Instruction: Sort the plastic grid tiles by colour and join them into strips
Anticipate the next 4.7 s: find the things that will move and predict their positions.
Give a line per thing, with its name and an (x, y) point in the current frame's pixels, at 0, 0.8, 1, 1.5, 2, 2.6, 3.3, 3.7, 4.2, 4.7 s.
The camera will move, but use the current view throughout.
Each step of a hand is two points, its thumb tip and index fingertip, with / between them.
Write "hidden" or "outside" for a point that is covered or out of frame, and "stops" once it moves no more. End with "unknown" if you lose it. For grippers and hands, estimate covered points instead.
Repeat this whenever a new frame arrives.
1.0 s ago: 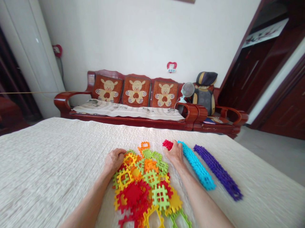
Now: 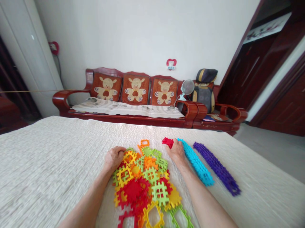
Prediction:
red four-hole grid tile: (166, 186) (166, 186) (166, 186) (166, 186) (166, 186) (163, 188) (158, 192) (176, 177) (182, 176) (179, 183)
green four-hole grid tile: (160, 193) (160, 193) (160, 193) (160, 193) (160, 193) (160, 193) (149, 202) (150, 200) stops
left hand: (121, 152)/(126, 150) (121, 152)/(126, 150) (120, 151)/(125, 149) (114, 178)/(121, 169) (114, 188)/(118, 174) (112, 174)/(115, 166) (115, 168)/(119, 164) (115, 167)/(119, 164) (115, 168)/(119, 165) (113, 166)/(117, 162)
right hand: (168, 145)/(173, 141) (166, 143)/(168, 139) (171, 152)/(168, 148) (180, 184)/(175, 178) (172, 193)/(169, 181) (169, 194)/(166, 186) (162, 201)/(159, 192) (181, 186)/(180, 184) (192, 184)/(188, 182) (179, 190)/(182, 179)

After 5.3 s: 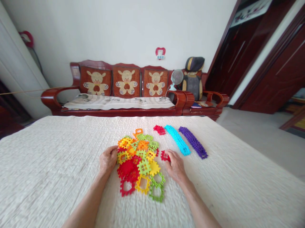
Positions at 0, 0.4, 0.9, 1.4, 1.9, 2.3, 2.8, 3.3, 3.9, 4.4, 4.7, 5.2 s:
red four-hole grid tile: (165, 156) (166, 157) (167, 157) (168, 149) (162, 132) (162, 132) (161, 132) (161, 132) (161, 132) (161, 132) (161, 132) hidden
red open frame tile: (156, 153) (156, 153) (156, 153) (156, 153) (156, 153) (156, 153) (156, 153) (156, 152) (164, 149) (164, 145) (163, 147) (164, 133)
right hand: (168, 160)/(164, 153) (167, 160)/(165, 154) (165, 160)/(166, 154) (166, 151)/(170, 144) (161, 135)/(164, 129) (161, 134)/(163, 129) (162, 140)/(161, 140) (157, 156)/(156, 149) (167, 148)/(162, 143) (167, 143)/(166, 142) (163, 148)/(163, 142) (162, 136)/(164, 130)

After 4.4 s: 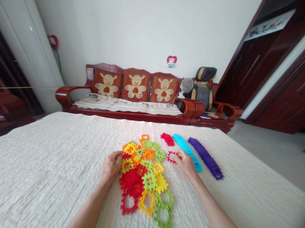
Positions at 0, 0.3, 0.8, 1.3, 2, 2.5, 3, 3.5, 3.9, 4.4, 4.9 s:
red open frame tile: (173, 157) (171, 159) (172, 143) stops
red four-hole grid tile: (141, 171) (141, 171) (141, 171) (141, 171) (141, 171) (141, 169) (142, 169) (148, 153) (162, 147) stops
left hand: (120, 155)/(123, 153) (120, 155)/(123, 154) (120, 155)/(123, 154) (120, 155)/(123, 154) (114, 155)/(119, 150) (113, 155)/(118, 149) (114, 154)/(119, 149) stops
right hand: (176, 155)/(174, 153) (171, 160)/(171, 153) (171, 146)/(173, 140) (169, 145)/(173, 140) (162, 147)/(160, 143) (140, 167)/(144, 167) (144, 166)/(145, 168) (152, 153)/(153, 150) (163, 150)/(165, 147) stops

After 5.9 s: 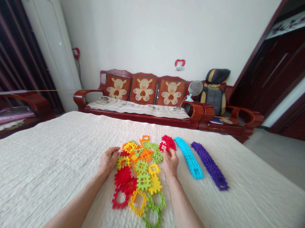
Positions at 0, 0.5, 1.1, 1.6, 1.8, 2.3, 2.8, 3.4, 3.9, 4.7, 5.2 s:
red four-hole grid tile: (164, 147) (169, 149) (174, 164) (174, 163) (174, 164) (174, 164) (169, 163) (170, 164) (172, 148) stops
left hand: (117, 153)/(119, 150) (116, 153)/(120, 150) (117, 152)/(120, 150) (116, 153)/(120, 150) (116, 153)/(120, 150) (116, 153)/(120, 151) (117, 153)/(120, 150) (116, 153)/(120, 150) (117, 153)/(121, 150) (116, 153)/(121, 150) (125, 154)/(125, 150)
right hand: (165, 150)/(165, 149) (170, 152)/(170, 151) (180, 165)/(176, 157) (180, 162)/(177, 158) (183, 159)/(179, 157) (183, 158)/(180, 155) (174, 159)/(174, 154) (168, 165)/(173, 157) (171, 149)/(175, 143) (169, 149)/(174, 143) (155, 152)/(152, 148)

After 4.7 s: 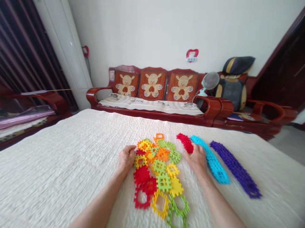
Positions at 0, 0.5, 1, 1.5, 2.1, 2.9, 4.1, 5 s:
solid red tile: (142, 175) (142, 175) (142, 174) (173, 154) (191, 175) (190, 149) stops
solid red tile: (141, 153) (140, 152) (141, 152) (140, 151) (139, 151) (139, 152) (140, 148) (172, 152)
left hand: (132, 151)/(136, 148) (142, 152)/(141, 149) (141, 152)/(141, 149) (141, 152)/(141, 150) (141, 152)/(141, 151) (141, 152)/(142, 151) (135, 146)/(136, 142) (132, 145)/(133, 143)
right hand: (186, 149)/(193, 143) (173, 153)/(170, 147) (141, 178)/(143, 164) (177, 157)/(175, 154) (193, 182)/(195, 165) (189, 152)/(195, 146) (174, 154)/(171, 149) (178, 152)/(177, 149)

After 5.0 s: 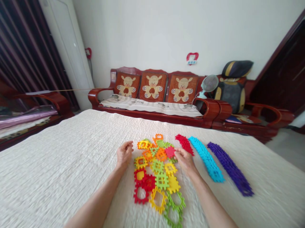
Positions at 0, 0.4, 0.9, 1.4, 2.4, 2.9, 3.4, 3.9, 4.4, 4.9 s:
solid red tile: (170, 152) (185, 163) (187, 167) (190, 154) stops
red open frame tile: (140, 175) (140, 175) (140, 175) (140, 175) (140, 175) (140, 175) (140, 175) (141, 173) (189, 173) (189, 173)
left hand: (132, 145)/(133, 142) (132, 147)/(134, 144) (132, 147)/(134, 145) (132, 148)/(134, 145) (131, 148)/(132, 152) stops
right hand: (176, 152)/(175, 149) (189, 158)/(186, 160) (185, 169)/(187, 160) (187, 156)/(194, 150) (192, 164)/(192, 156) (192, 164)/(189, 159) (140, 178)/(144, 169) (139, 178)/(142, 167) (195, 177)/(187, 164) (194, 178)/(184, 164)

